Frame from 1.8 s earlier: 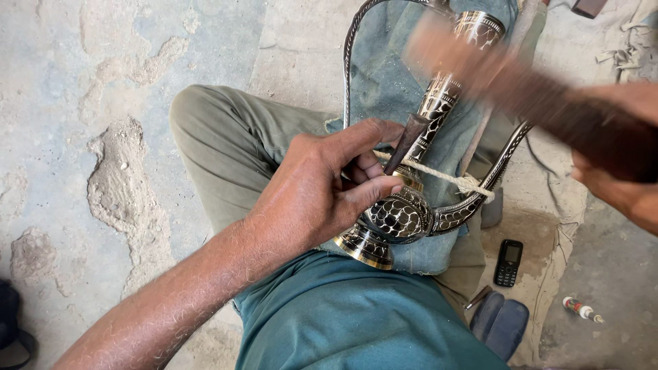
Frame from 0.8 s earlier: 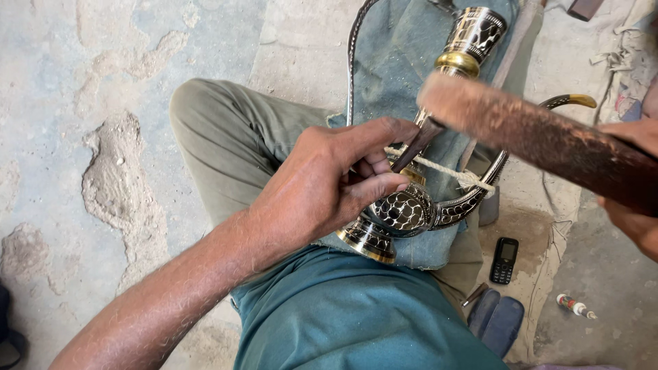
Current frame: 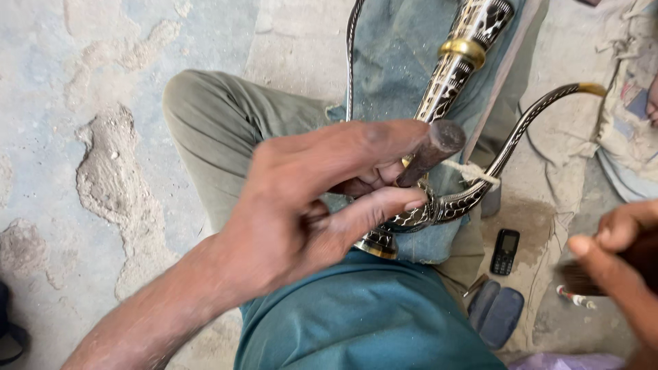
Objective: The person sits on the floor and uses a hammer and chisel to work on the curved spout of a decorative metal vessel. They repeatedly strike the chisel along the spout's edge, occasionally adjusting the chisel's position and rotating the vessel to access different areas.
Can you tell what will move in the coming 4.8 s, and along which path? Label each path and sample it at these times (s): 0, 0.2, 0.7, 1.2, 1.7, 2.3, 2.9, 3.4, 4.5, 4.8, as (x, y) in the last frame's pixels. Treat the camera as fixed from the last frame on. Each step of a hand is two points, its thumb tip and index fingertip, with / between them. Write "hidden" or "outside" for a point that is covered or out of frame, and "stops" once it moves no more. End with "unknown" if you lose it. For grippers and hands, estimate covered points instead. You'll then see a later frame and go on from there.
wooden mallet stick: (622, 269) (593, 268) (636, 231) (639, 190) (562, 212) (645, 190) (648, 236) (600, 208) (573, 267) (595, 237)
dark metal chisel: (427, 156) (436, 174) (461, 188) (462, 193) (457, 193) (455, 195) (457, 199) (460, 197) (440, 188) (445, 210)
left hand: (427, 194)/(442, 127) (427, 214)/(444, 157) (435, 218)/(465, 165) (441, 219)/(478, 171) (437, 219)/(472, 172) (438, 219)/(476, 166) (432, 226)/(472, 173) (430, 222)/(470, 175) (415, 221)/(442, 173) (424, 232)/(469, 192)
right hand: (563, 249)/(588, 232) (512, 250)/(570, 233) (550, 259)/(575, 223) (610, 268)/(605, 243) (620, 235)/(599, 222) (580, 257)/(581, 252) (582, 260)/(588, 258) (582, 252)/(604, 226) (512, 245)/(581, 230) (535, 292)/(559, 263)

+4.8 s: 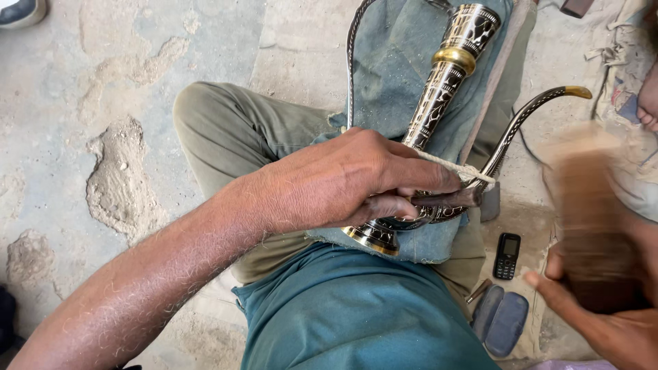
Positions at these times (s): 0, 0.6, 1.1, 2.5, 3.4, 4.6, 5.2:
wooden mallet stick: (591, 226) (592, 240) (543, 252) (611, 277) (582, 250) (550, 179) (580, 166)
dark metal chisel: (444, 199) (446, 207) (447, 207) (450, 203) (448, 168) (464, 165) (458, 163)
left hand: (425, 220)/(466, 182) (416, 229)/(460, 189) (419, 230)/(472, 192) (420, 225)/(475, 187) (432, 205)/(457, 153) (444, 193)/(478, 140) (430, 196)/(464, 145)
right hand: (536, 282)/(558, 253) (540, 285)/(572, 247) (529, 282)/(567, 227) (534, 286)/(559, 267) (493, 232)/(523, 202) (564, 226)/(568, 217) (566, 221)/(580, 218)

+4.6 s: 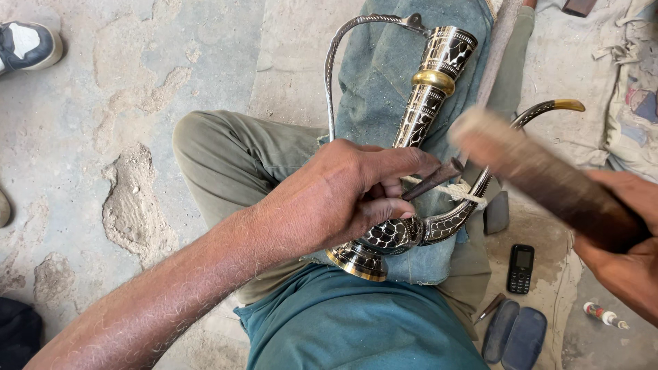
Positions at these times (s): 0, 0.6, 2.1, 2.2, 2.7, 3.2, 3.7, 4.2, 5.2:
wooden mallet stick: (550, 183) (580, 168) (627, 190) (622, 167) (579, 104) (549, 114) (570, 99) (641, 133) (535, 146)
dark metal chisel: (432, 182) (426, 180) (429, 182) (424, 181) (414, 174) (409, 182) stops
left hand: (415, 210)/(443, 158) (403, 213)/(431, 162) (411, 220)/(431, 172) (414, 212)/(429, 164) (407, 215)/(417, 161) (402, 220)/(413, 166) (407, 218)/(423, 161) (408, 219)/(415, 167) (405, 220)/(417, 170)
right hand: (568, 231)/(572, 221) (570, 225)/(585, 222) (562, 242)/(575, 229) (565, 242)/(563, 230) (587, 186)/(590, 169) (568, 177)/(576, 142) (574, 182)/(572, 133) (582, 177)/(582, 144) (570, 186)/(573, 145)

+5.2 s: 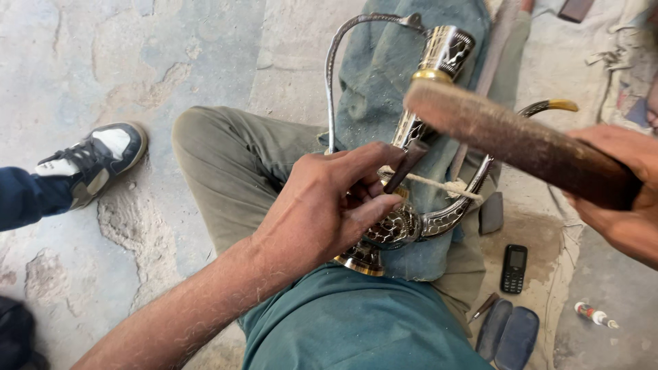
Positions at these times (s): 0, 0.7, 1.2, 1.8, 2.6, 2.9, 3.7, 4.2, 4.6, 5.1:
wooden mallet stick: (524, 144) outside (588, 97) (657, 73) (531, 145) (542, 162) (559, 137) (588, 111) (635, 143) (607, 138)
dark metal chisel: (405, 168) (400, 176) (397, 184) (408, 174) (413, 177) (418, 184) (413, 169) (414, 168) (406, 175) (417, 175)
left hand: (397, 201)/(410, 152) (396, 212)/(399, 170) (393, 220)/(405, 170) (398, 210)/(410, 164) (410, 210)/(430, 156) (412, 214)/(430, 168) (407, 205)/(423, 151) (403, 204)/(410, 160) (397, 206)/(410, 153) (405, 203)/(420, 158)
right hand: (558, 182)/(560, 143) (567, 184)/(585, 140) (559, 194)/(573, 143) (585, 187)/(611, 135) (565, 216)/(572, 178) (575, 217)/(575, 168) (563, 227)/(577, 142) (558, 221)/(564, 191) (552, 225)/(564, 205) (550, 244)/(575, 234)

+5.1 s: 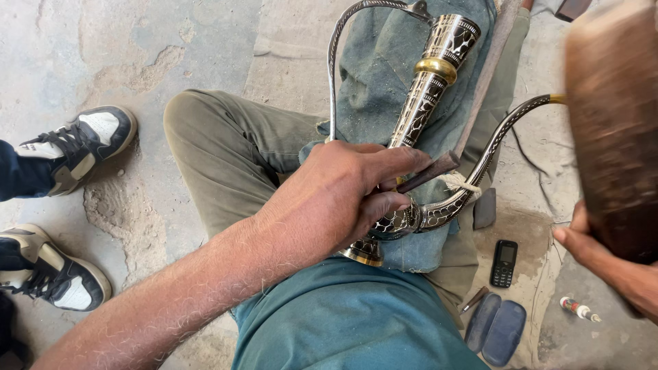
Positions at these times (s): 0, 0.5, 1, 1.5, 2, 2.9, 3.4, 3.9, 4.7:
wooden mallet stick: (617, 139) (563, 188) (616, 265) (610, 305) (620, 188) (589, 166) (534, 190) (583, 164) (562, 164)
dark metal chisel: (427, 173) (430, 171) (254, 114) (239, 179) (443, 159) (451, 165) (450, 165) (446, 163) (445, 166)
left hand: (412, 201)/(431, 155) (411, 202)/(433, 158) (294, 148)/(278, 133) (269, 194)/(255, 168) (426, 200)/(441, 146) (429, 196)/(465, 151) (427, 195)/(472, 150) (432, 192)/(470, 142) (419, 197)/(468, 148)
right hand: (550, 245)/(575, 235) (553, 245)/(564, 207) (532, 253)/(583, 238) (439, 241)/(473, 234) (518, 223)/(543, 197) (533, 216)/(542, 187) (531, 228)/(530, 200) (532, 219)/(536, 186) (534, 218)/(538, 191)

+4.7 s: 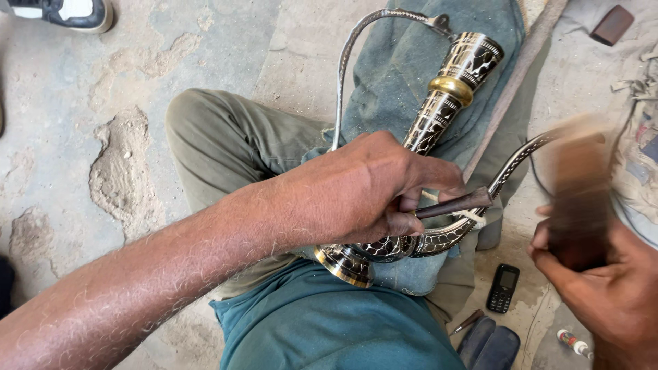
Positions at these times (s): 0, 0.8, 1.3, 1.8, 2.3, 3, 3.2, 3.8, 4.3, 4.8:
wooden mallet stick: (579, 200) (613, 250) (605, 307) (584, 349) (589, 330) (582, 301) (543, 293) (538, 288) (581, 273) (524, 280)
dark metal chisel: (452, 206) (457, 196) (344, 180) (258, 167) (480, 244) (493, 236) (492, 234) (486, 228) (487, 224) (483, 227)
black and brass engraved ewer: (405, 175) (405, 175) (405, 175) (405, 175) (407, 191) (433, 180) stops
left hand: (422, 234)/(478, 190) (434, 226)/(471, 182) (402, 194)/(406, 130) (277, 202)/(269, 170) (445, 263)/(485, 227) (464, 260)/(516, 227) (466, 255)/(510, 223) (460, 246)/(499, 215) (452, 245)/(505, 216) (453, 245)/(500, 214)
right hand: (543, 253)/(550, 226) (580, 231)/(631, 205) (580, 281)/(599, 243) (467, 279)/(500, 287) (489, 296)/(533, 285) (507, 339)/(529, 317) (514, 335)/(534, 330) (514, 319)/(538, 282) (512, 323)/(537, 291) (507, 318)/(536, 277)

